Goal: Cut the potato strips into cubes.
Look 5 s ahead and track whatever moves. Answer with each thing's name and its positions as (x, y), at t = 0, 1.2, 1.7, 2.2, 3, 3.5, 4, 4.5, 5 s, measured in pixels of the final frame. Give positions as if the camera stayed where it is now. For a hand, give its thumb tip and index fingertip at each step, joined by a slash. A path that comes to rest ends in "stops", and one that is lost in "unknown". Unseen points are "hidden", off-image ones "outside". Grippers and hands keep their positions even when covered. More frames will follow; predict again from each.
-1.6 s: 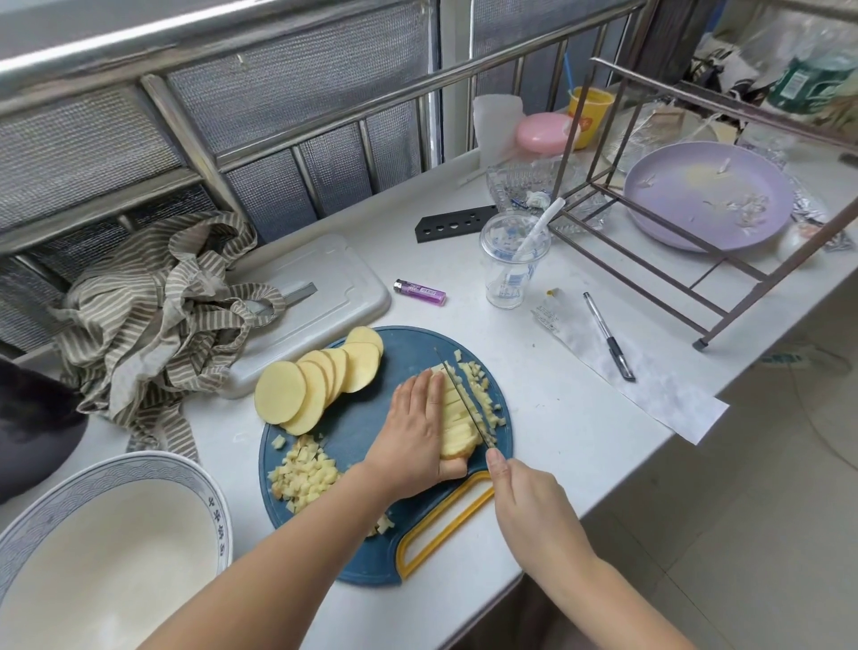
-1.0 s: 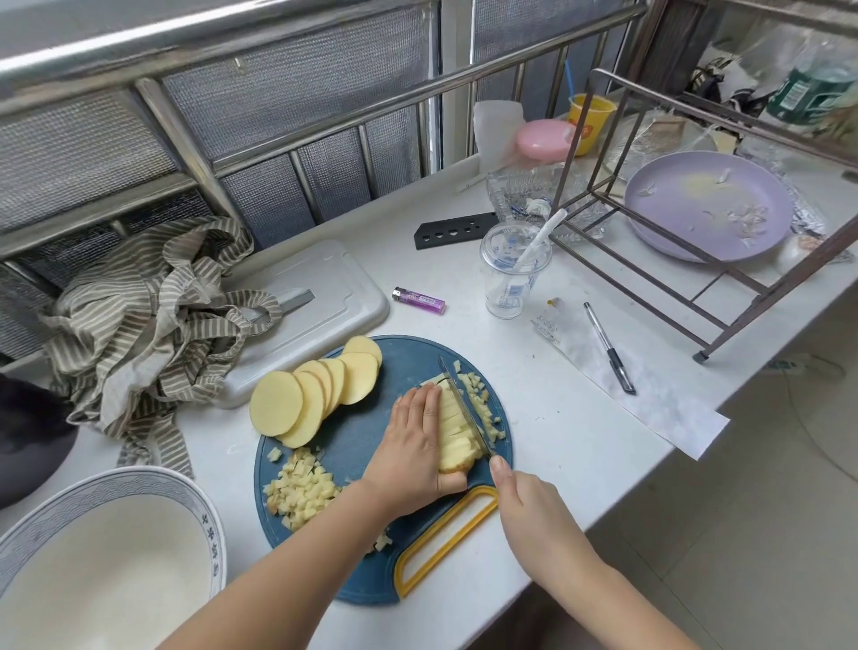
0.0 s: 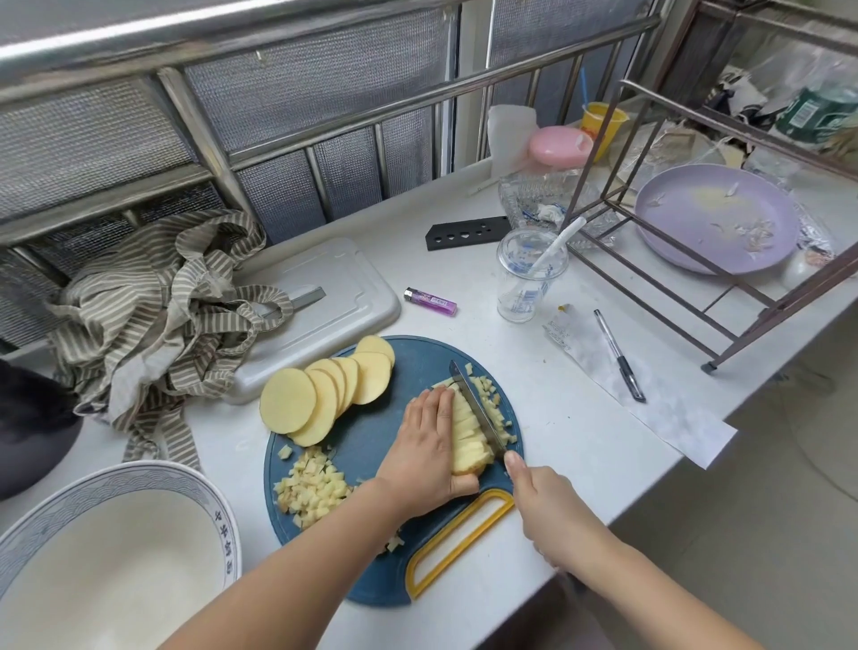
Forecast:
right hand: (509, 447)/(525, 506) (509, 426)/(517, 480) (503, 450)/(519, 514) (504, 449)/(514, 507) (511, 444)/(527, 507) (495, 454)/(496, 508) (500, 438)/(516, 497) (498, 434)/(506, 493) (516, 437)/(533, 496)

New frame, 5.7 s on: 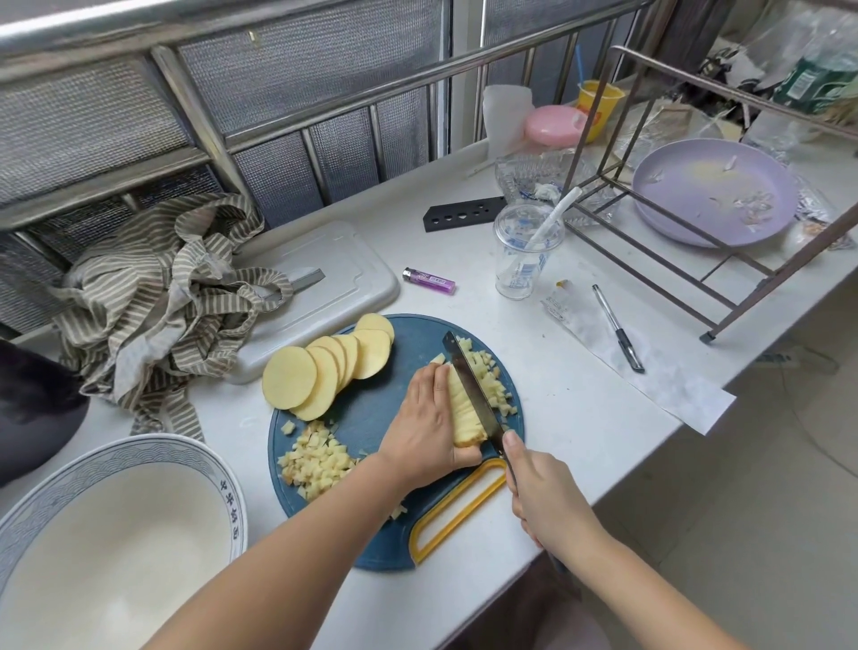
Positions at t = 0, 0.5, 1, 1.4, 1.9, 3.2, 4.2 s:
left hand: (490, 440)/(444, 357) (497, 441)/(442, 356) (485, 441)/(444, 359) (483, 442)/(443, 361) (483, 443)/(442, 359) (482, 443)/(438, 361) (493, 445)/(430, 369)
right hand: (504, 429)/(523, 490) (493, 434)/(499, 489) (505, 432)/(524, 487) (504, 419)/(523, 471) (497, 418)/(507, 476) (513, 425)/(536, 482) (494, 447)/(512, 498)

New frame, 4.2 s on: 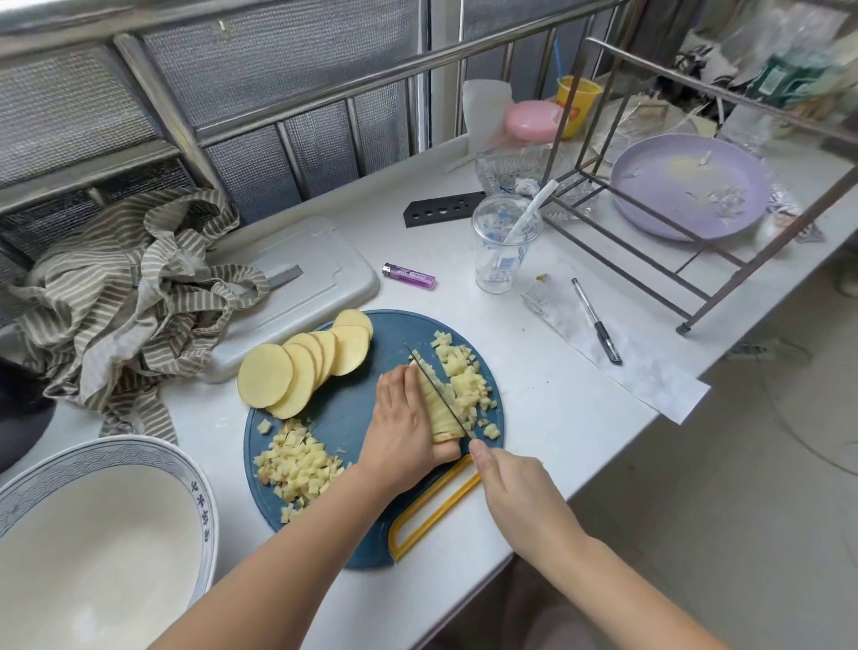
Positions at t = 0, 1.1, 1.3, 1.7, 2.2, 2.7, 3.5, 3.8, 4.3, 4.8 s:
black kitchen knife: (450, 410) (442, 398) (439, 396) (435, 390) (449, 389) (453, 396) (448, 404) (440, 404) (439, 405) (436, 410)
left hand: (472, 439)/(409, 364) (463, 438)/(405, 405) (467, 430)/(407, 378) (465, 438)/(408, 417) (462, 435)/(412, 384) (460, 432)/(409, 361) (460, 429)/(402, 367) (463, 430)/(404, 366) (457, 433)/(403, 366) (453, 431)/(405, 397)
right hand: (472, 440)/(489, 491) (466, 415)/(471, 470) (464, 416)/(478, 469) (456, 409)/(472, 459) (474, 396)/(489, 452) (475, 410)/(490, 468) (477, 430)/(498, 487) (472, 436)/(494, 493) (470, 432)/(492, 488) (458, 437)/(475, 491)

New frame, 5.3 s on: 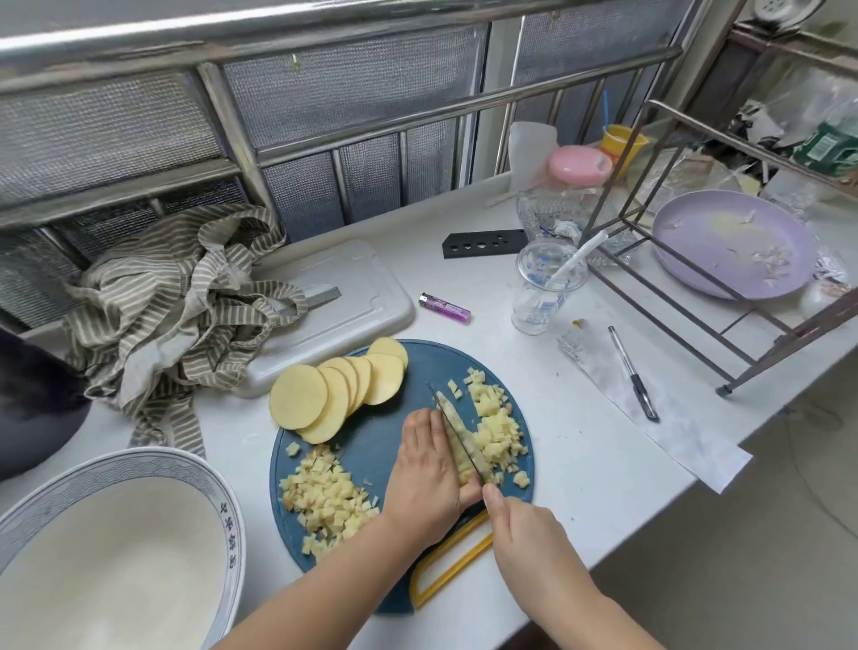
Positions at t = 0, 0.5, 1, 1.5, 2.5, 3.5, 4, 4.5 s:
black kitchen knife: (469, 453) (467, 445) (473, 428) (476, 433) (472, 443) (463, 443) (458, 440) (454, 438)
left hand: (484, 473)/(434, 423) (486, 462)/(434, 431) (480, 475)/(434, 437) (480, 477)/(431, 403) (477, 474)/(430, 408) (472, 483)/(425, 450) (475, 473)/(428, 410) (485, 474)/(429, 408)
right hand: (488, 478)/(489, 533) (488, 462)/(485, 517) (498, 438)/(514, 496) (500, 455)/(519, 518) (498, 464)/(516, 533) (491, 466)/(505, 529) (489, 457)/(496, 520) (480, 460)/(474, 520)

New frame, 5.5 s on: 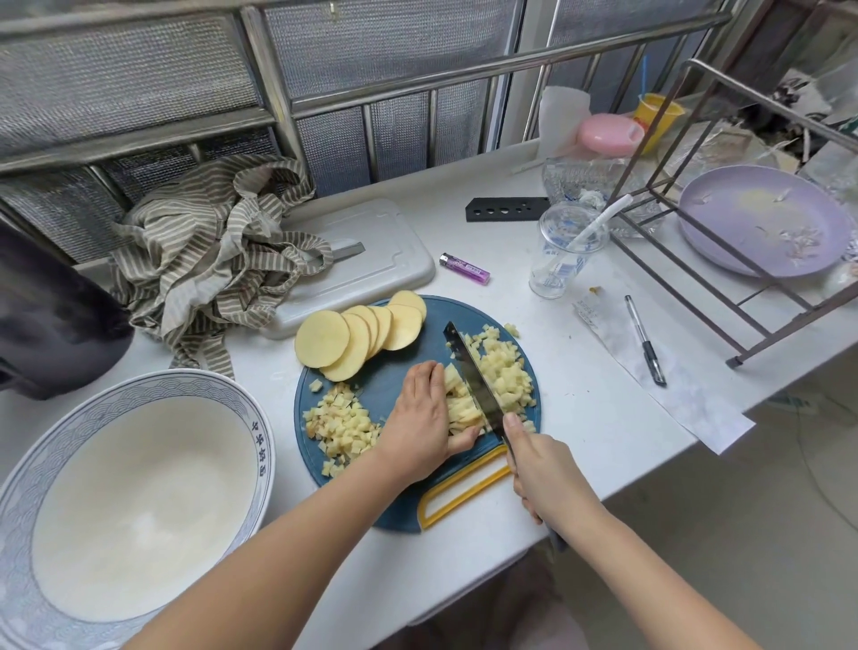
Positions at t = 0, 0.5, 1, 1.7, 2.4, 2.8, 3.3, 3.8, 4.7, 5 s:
black kitchen knife: (481, 390) (476, 388) (467, 390) (463, 390) (463, 391) (462, 395) (472, 395) (469, 395) (461, 398) (460, 398)
right hand: (506, 412)/(520, 475) (503, 412)/(512, 475) (495, 412)/(499, 474) (488, 413)/(487, 469) (487, 406)/(484, 458) (484, 416)/(490, 470) (496, 407)/(503, 471) (494, 414)/(500, 478) (486, 417)/(491, 478) (482, 422)/(485, 482)

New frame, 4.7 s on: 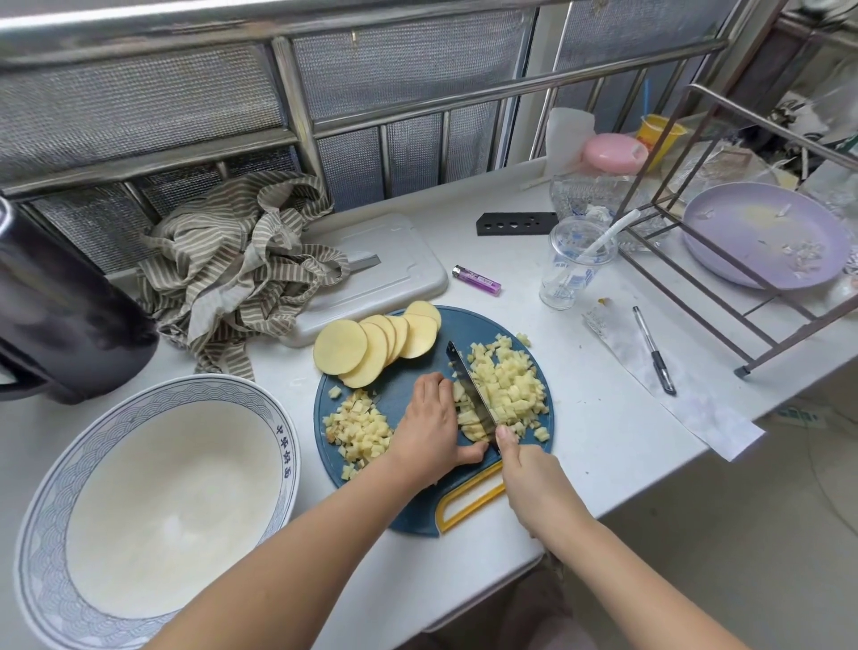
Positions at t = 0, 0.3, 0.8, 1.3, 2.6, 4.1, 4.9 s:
right hand: (502, 422)/(508, 482) (499, 428)/(502, 486) (504, 427)/(504, 485) (509, 428)/(515, 490) (502, 431)/(515, 495) (504, 443)/(512, 499) (488, 429)/(496, 494)

